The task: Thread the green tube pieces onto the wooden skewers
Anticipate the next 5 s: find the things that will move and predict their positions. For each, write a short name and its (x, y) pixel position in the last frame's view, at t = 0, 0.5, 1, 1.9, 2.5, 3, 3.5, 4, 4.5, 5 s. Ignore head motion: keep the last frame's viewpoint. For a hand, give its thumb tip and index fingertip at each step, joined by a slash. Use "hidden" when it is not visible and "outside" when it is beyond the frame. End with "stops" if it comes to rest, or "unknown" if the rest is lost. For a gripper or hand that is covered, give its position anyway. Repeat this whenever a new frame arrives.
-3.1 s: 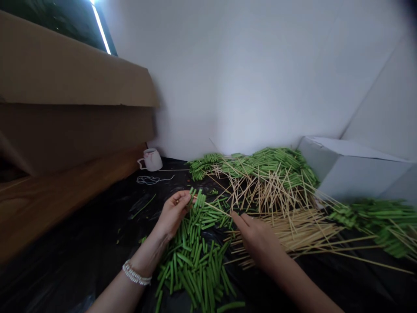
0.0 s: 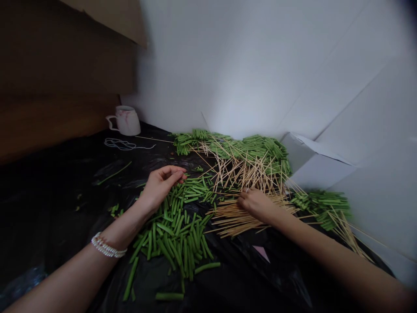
wooden skewer: hidden (242, 201) (216, 196) (215, 197) (215, 198) (215, 200) (215, 200) (215, 199) (215, 200) (214, 205)
green tube piece: hidden hidden hidden (188, 192) (201, 184) (204, 186) (205, 189) (202, 186) (202, 187) (205, 193)
left hand: (187, 172)/(186, 171) (185, 172)/(185, 171) (187, 183)/(189, 184) (193, 203)/(192, 199) (199, 186)/(202, 184) (201, 190)/(202, 188) (203, 194)/(202, 187) (203, 193)/(201, 188) (201, 192)/(200, 187) (203, 198)/(202, 194)
right hand: (243, 202)/(243, 205) (241, 201)/(241, 204) (223, 203)/(211, 193) (225, 206)/(214, 195) (229, 207)/(216, 195) (228, 209)/(215, 195) (224, 209)/(214, 196) (225, 208)/(215, 195) (225, 208)/(215, 196) (224, 212)/(213, 199)

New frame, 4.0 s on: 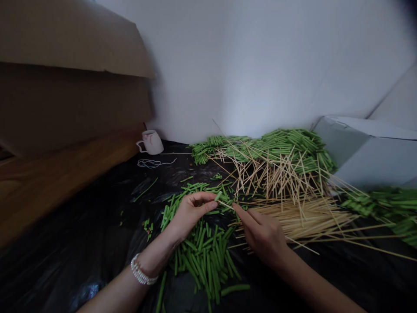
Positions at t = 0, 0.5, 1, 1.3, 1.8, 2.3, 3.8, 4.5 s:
wooden skewer: (235, 210) (235, 210) (235, 215) (236, 215) (242, 209) (238, 212) (236, 216) (237, 218)
green tube piece: (218, 197) (219, 197) (222, 203) (223, 202) (234, 206) (231, 209) (230, 213) (230, 215)
left hand: (220, 204)/(218, 198) (218, 202)/(217, 197) (221, 209)/(220, 204) (220, 208)/(219, 204) (218, 210)/(218, 210) (216, 209)/(218, 207) (218, 208)/(218, 206) (222, 215)/(221, 212)
right hand: (247, 219)/(233, 205) (248, 219)/(234, 206) (247, 223)/(232, 210) (245, 223)/(233, 211) (248, 216)/(236, 205) (246, 220)/(234, 209) (246, 224)/(233, 213) (246, 227)/(231, 216)

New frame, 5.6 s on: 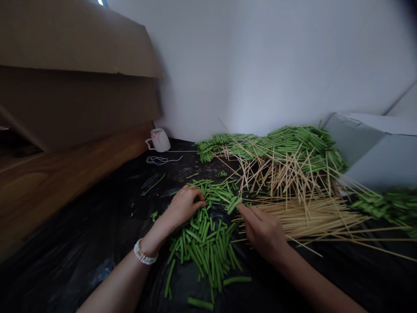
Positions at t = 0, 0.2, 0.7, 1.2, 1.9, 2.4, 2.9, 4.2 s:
green tube piece: hidden (203, 200) (213, 189) (220, 193) (220, 197) (222, 200) (223, 202) (229, 202)
left hand: (206, 203)/(203, 203) (204, 203)/(203, 203) (213, 193)/(215, 187) (220, 200)/(221, 196) (220, 202)/(219, 198) (222, 205)/(220, 201) (222, 206)/(222, 203) (211, 204)/(213, 206)

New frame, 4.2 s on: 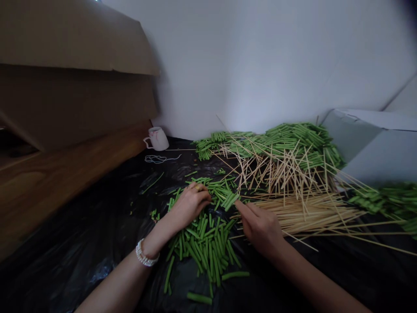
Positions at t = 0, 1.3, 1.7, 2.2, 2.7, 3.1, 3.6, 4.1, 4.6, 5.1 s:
green tube piece: (210, 197) (216, 194) (218, 193) (218, 195) (219, 197) (220, 199) (230, 192) (227, 195) stops
left hand: (209, 201)/(211, 203) (216, 196)/(215, 192) (216, 198)/(216, 193) (216, 198)/(215, 193) (218, 201)/(217, 195) (219, 202)/(217, 200) (217, 200)/(218, 200) (216, 207)/(216, 204) (217, 206)/(218, 206) (214, 199)/(217, 199)

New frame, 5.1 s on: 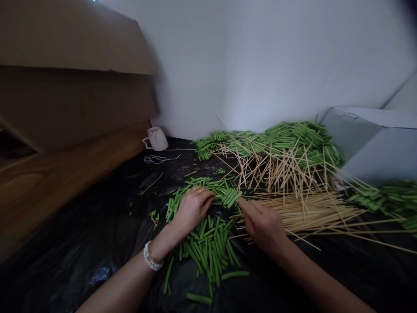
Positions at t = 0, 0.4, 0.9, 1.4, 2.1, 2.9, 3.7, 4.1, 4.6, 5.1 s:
wooden skewer: (240, 202) (239, 202) (237, 203) (237, 205) (242, 201) (238, 203) (236, 207) (235, 209) stops
green tube piece: (235, 199) (234, 200) (233, 201) (232, 202) (237, 198) (234, 200) (231, 204) (230, 207) stops
green tube piece: (233, 197) (232, 198) (230, 200) (229, 200) (235, 197) (231, 199) (228, 202) (227, 206) stops
green tube piece: (230, 196) (229, 197) (227, 198) (227, 199) (232, 196) (229, 198) (225, 202) (225, 205) stops
green tube piece: (227, 194) (226, 195) (225, 196) (224, 198) (230, 194) (226, 196) (224, 200) (223, 203) stops
green tube piece: (214, 195) (218, 191) (219, 192) (220, 194) (217, 193) (218, 192) (220, 194) (220, 199) stops
left hand: (214, 199)/(217, 198) (216, 196)/(219, 192) (218, 196)/(219, 192) (219, 196)/(219, 195) (216, 195)/(219, 198) (217, 196)/(218, 192) (217, 198)/(219, 192) (219, 203)/(221, 198) stops
right hand: (248, 210)/(237, 199) (248, 210)/(236, 199) (246, 213)/(235, 201) (246, 213)/(234, 202) (249, 208)/(239, 198) (247, 211)/(236, 200) (245, 214)/(233, 204) (244, 217)/(231, 207) (244, 219)/(230, 210) (242, 217)/(230, 212)

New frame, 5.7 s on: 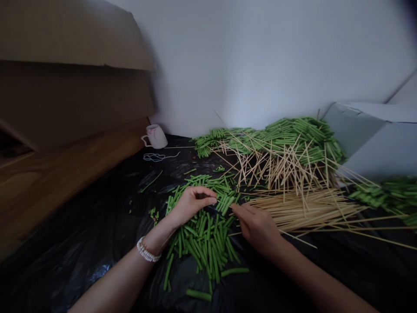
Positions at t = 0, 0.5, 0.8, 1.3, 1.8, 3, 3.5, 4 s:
green tube piece: (228, 206) (227, 207) (228, 206) (227, 206) (226, 200) (223, 196) (223, 197) (227, 201)
green tube piece: (225, 204) (224, 205) (225, 204) (224, 205) (223, 198) (220, 195) (220, 195) (216, 197)
green tube piece: (223, 203) (222, 203) (223, 203) (222, 203) (221, 196) (216, 194) (217, 194) (212, 196)
green tube piece: (221, 202) (220, 202) (221, 201) (220, 201) (219, 195) (213, 193) (214, 193) (210, 195)
green tube piece: (218, 198) (218, 199) (219, 198) (219, 199) (217, 193) (211, 192) (211, 192) (207, 194)
left hand: (219, 201)/(217, 198) (219, 202)/(218, 199) (220, 202)/(219, 200) (221, 202)/(220, 200) (219, 198)/(217, 195) (222, 202)/(219, 204) (223, 204)/(220, 204) (225, 208)/(223, 206)

